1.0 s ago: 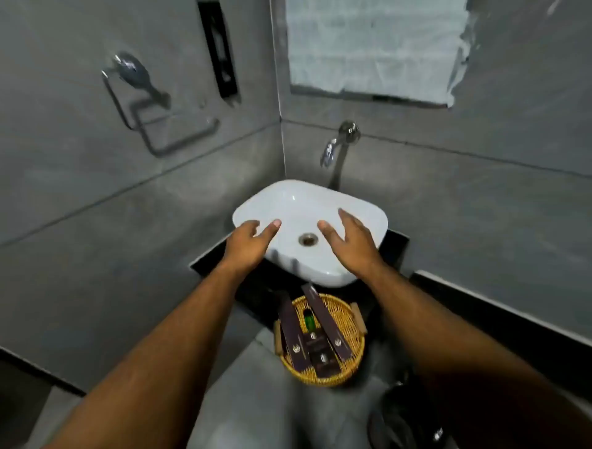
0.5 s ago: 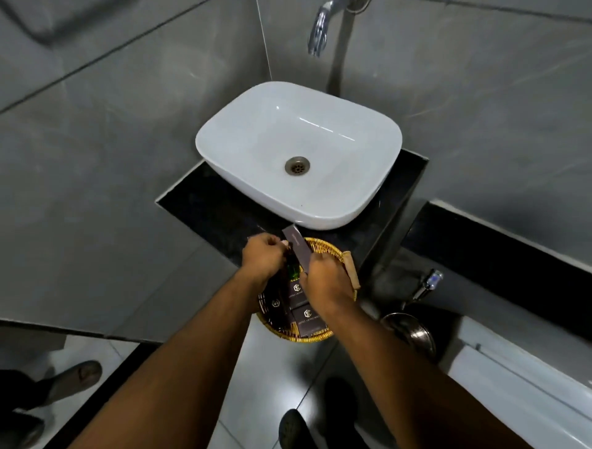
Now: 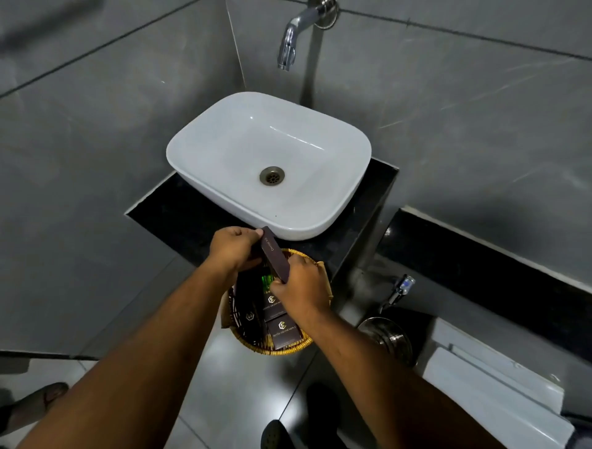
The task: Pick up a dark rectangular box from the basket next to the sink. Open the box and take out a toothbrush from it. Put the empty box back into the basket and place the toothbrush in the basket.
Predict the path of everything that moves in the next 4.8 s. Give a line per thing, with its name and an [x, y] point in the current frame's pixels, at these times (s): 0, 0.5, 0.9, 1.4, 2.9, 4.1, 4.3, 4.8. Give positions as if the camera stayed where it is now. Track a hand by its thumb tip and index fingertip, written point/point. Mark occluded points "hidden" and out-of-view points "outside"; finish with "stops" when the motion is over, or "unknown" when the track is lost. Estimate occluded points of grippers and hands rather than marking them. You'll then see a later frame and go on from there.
long dark brown box: [281, 266] [275, 235] [232, 200] [205, 193] [199, 8] [238, 278] [257, 280] [414, 302]
white toothbrush: hidden hidden hidden hidden [200, 131] [224, 180] [225, 181] [316, 219]
small toothpaste tube: hidden hidden hidden hidden [168, 173] [222, 214] [220, 211] [296, 252]
left hand: [260, 231]/[260, 237] [259, 190]/[256, 190] [233, 145]/[236, 141] [186, 142]/[202, 147] [177, 164]/[176, 157] [220, 222]/[225, 194] [221, 215]/[224, 198] [296, 249]/[304, 239]
right hand: [273, 278]/[287, 266] [267, 249]/[281, 231] [250, 211]/[238, 191] [239, 216]/[228, 206] [267, 51]/[231, 42] [250, 230]/[264, 185] [263, 244]/[268, 210] [428, 286]/[448, 270]

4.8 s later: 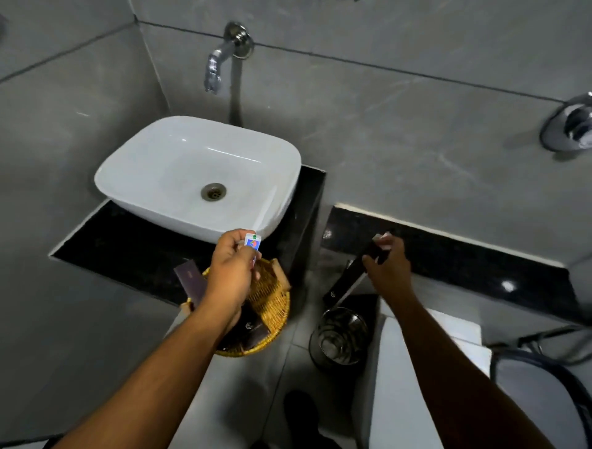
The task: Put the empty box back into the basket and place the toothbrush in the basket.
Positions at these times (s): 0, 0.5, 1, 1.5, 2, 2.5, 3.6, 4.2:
long dark brown box: [356, 271] [361, 319] hidden hidden hidden hidden hidden hidden
white toothbrush: [265, 215] [327, 209] [298, 217] [215, 244] [210, 274] [213, 306] [213, 288] [213, 288]
small toothpaste tube: [252, 247] [270, 242] [254, 251] [204, 263] [187, 257] [185, 264] [239, 277] [237, 294]
left hand: [251, 244]/[257, 235] [269, 239]/[275, 225] [254, 248]/[263, 238] [217, 264]/[216, 264] [209, 260]/[209, 259] [183, 255]/[190, 263] [234, 278]/[231, 276] [229, 299]/[234, 296]
right hand: [365, 259]/[377, 242] [370, 313]/[373, 300] [284, 211]/[280, 223] [239, 217]/[240, 226] [246, 237]/[258, 206] [240, 282]/[251, 290] [246, 263]/[252, 257] [248, 284]/[250, 281]

